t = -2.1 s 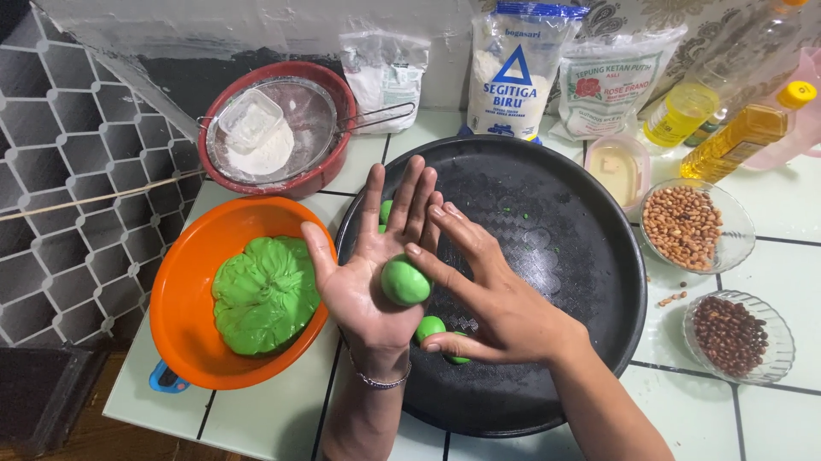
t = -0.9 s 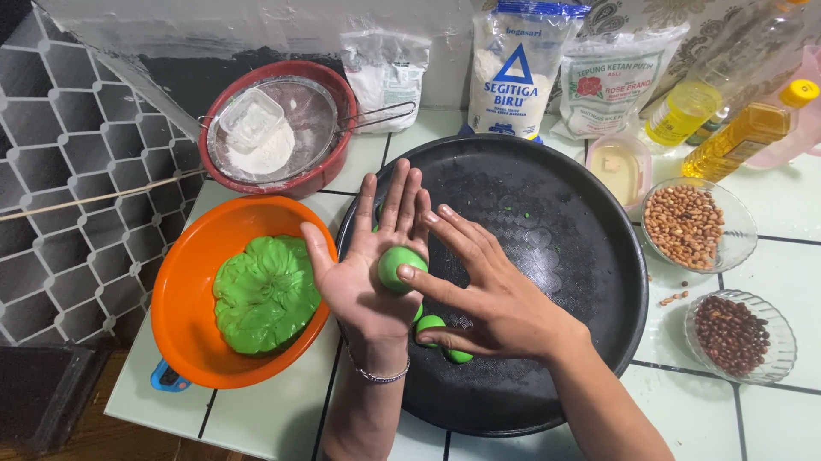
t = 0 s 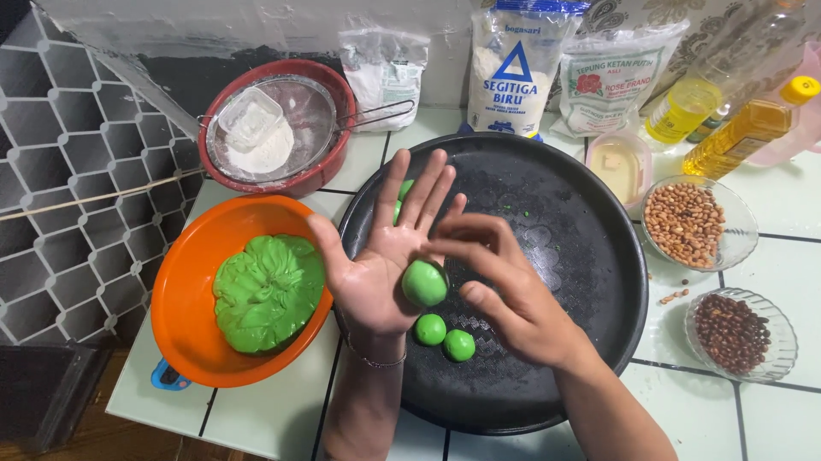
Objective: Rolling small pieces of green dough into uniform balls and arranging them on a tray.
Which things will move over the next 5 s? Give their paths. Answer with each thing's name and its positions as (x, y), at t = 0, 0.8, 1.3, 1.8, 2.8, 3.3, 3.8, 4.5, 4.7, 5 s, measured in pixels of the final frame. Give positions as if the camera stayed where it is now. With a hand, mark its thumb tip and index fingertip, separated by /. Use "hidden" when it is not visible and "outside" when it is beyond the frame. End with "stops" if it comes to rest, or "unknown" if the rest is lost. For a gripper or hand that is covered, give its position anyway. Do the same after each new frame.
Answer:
green dough ball: (425, 283) (428, 288) (425, 286) (415, 276) (425, 286) (433, 285) (428, 274) (465, 215) (444, 191) (429, 178)
left hand: (309, 219)/(404, 153) (317, 207)/(416, 152) (317, 201)/(412, 151) (313, 199)/(398, 149) (349, 189)/(433, 164) (367, 190)/(439, 166) (309, 216)/(365, 179) (399, 279)/(423, 256) (412, 305)/(405, 276) (419, 314)/(412, 282)
right hand: (469, 287)/(426, 251) (484, 295)/(422, 264) (480, 296)/(423, 263) (478, 294)/(424, 243) (465, 281)/(437, 233) (440, 313)/(423, 267) (420, 303)/(414, 256) (451, 237)/(454, 203) (440, 209)/(432, 177) (436, 192)/(419, 170)

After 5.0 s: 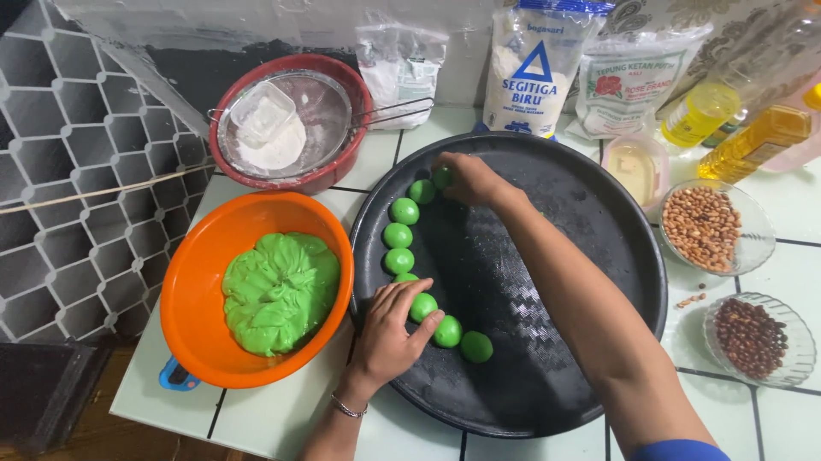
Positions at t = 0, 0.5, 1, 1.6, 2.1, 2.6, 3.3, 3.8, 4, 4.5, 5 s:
left hand: (439, 314)/(432, 282) (438, 314)/(432, 285) (438, 315)/(433, 284) (439, 315)/(433, 286) (436, 316)/(432, 286) (436, 314)/(433, 287) (434, 313)/(433, 288) (432, 311)/(431, 289) (427, 312)/(432, 291) (301, 300)/(272, 272) (274, 302)/(244, 251)
right hand: (450, 192)/(433, 169) (448, 191)/(423, 170) (452, 186)/(432, 163) (465, 189)/(433, 160) (459, 206)/(459, 164) (444, 213)/(457, 174) (441, 221)/(453, 175) (441, 218)/(450, 177) (452, 190)/(456, 167) (348, 248)/(334, 226) (293, 285)/(291, 279)

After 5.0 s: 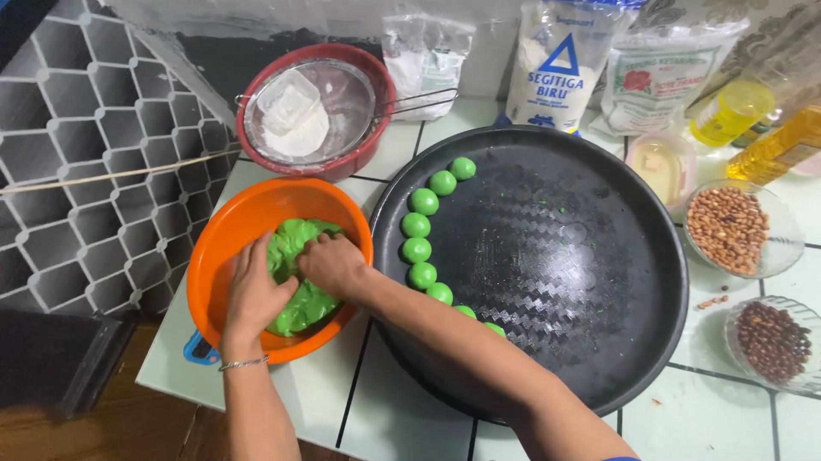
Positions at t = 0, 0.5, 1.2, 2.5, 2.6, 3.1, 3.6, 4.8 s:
small piece of green dough: hidden (297, 248) (284, 249) (278, 257) (277, 250) (285, 251) (262, 245) (504, 211)
left hand: (295, 282)/(269, 232) (326, 280)/(290, 230) (289, 262)/(289, 243) (277, 270)/(280, 253) (282, 263)/(281, 249) (295, 267)/(293, 244) (274, 249)/(261, 236) (478, 217)/(485, 196)
right hand: (312, 268)/(310, 262) (296, 255)/(287, 241) (326, 250)/(305, 206) (297, 266)/(298, 259) (284, 268)/(290, 249) (296, 269)/(300, 238) (281, 264)/(292, 246) (517, 214)/(502, 191)

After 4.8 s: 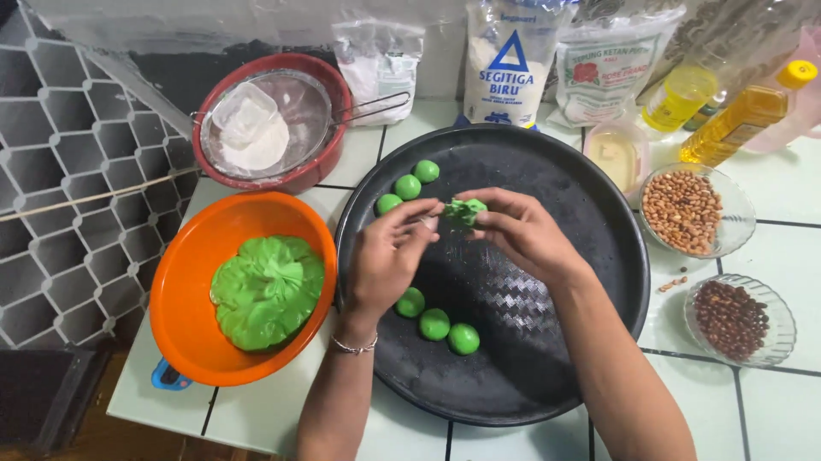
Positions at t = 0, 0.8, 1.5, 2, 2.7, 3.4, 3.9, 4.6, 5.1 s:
small piece of green dough: (463, 214) (441, 222) (404, 211) (427, 210) (473, 244) hidden hidden hidden hidden
left hand: (432, 225)/(438, 202) (448, 213)/(445, 196) (386, 191)/(438, 194) (403, 184)/(449, 166) (483, 220)/(479, 175) (419, 210)/(495, 188) (457, 225)/(527, 208) (442, 227)/(520, 194) (460, 233)/(522, 197)
right hand: (475, 216)/(459, 195) (609, 157)/(606, 143) (633, 141)/(635, 149) (480, 240)/(472, 237) (491, 242)/(484, 193) (489, 321)/(450, 250) (454, 332)/(418, 290) (504, 313)/(464, 253) (447, 315)/(436, 250)

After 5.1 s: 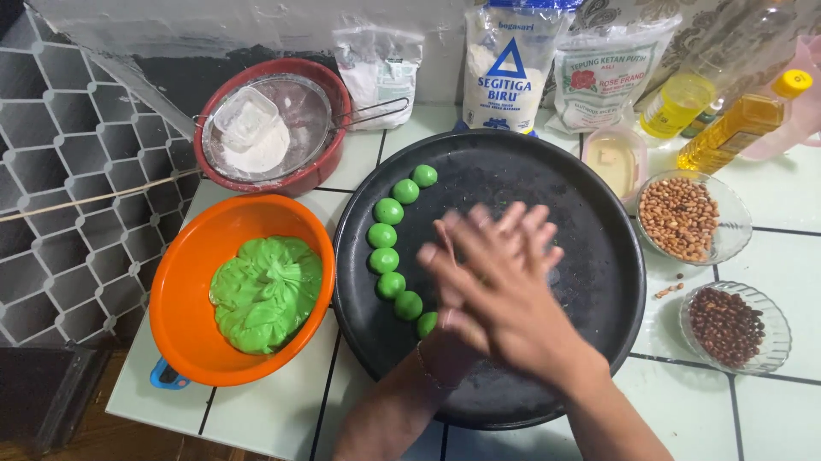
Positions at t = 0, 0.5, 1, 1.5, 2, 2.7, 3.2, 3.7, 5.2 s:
left hand: (453, 238)/(515, 203) (435, 238)/(526, 202) (432, 219)/(529, 202) (446, 223)/(535, 208) (472, 236)/(552, 223) (431, 223)/(498, 203) (467, 239)/(545, 222) (506, 260)/(557, 237) (429, 230)/(496, 192)
right hand: (437, 318)/(427, 254) (513, 252)/(496, 196) (521, 309)/(490, 235) (474, 354)/(433, 289) (449, 344)/(422, 294) (461, 362)/(421, 306) (452, 340)/(437, 275) (480, 277)/(470, 226) (472, 385)/(417, 329)

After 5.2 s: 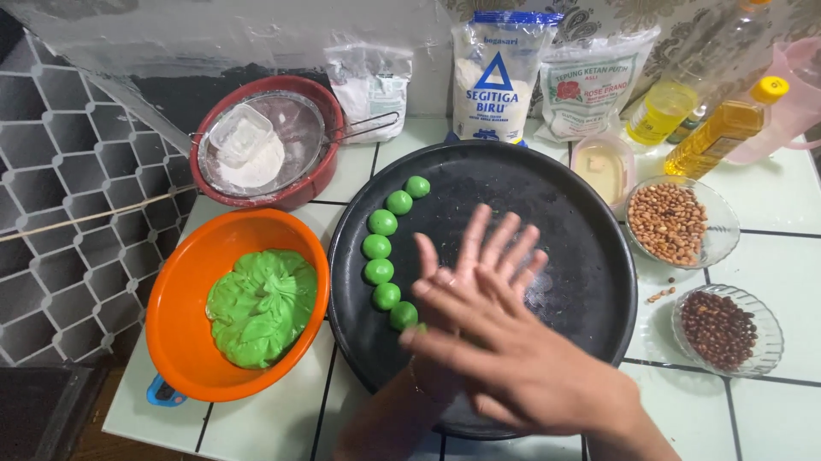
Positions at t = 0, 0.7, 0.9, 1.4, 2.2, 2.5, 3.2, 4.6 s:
left hand: (419, 241)/(484, 202) (416, 232)/(499, 198) (441, 233)/(508, 208) (454, 246)/(529, 219) (402, 233)/(494, 195) (402, 227)/(492, 191) (446, 236)/(536, 204) (447, 251)/(502, 210)
right hand: (461, 392)/(407, 338) (503, 279)/(481, 232) (435, 384)/(390, 353) (457, 381)/(411, 330) (465, 356)/(480, 237) (512, 317)/(514, 235) (509, 271)/(511, 196) (441, 353)/(410, 301)

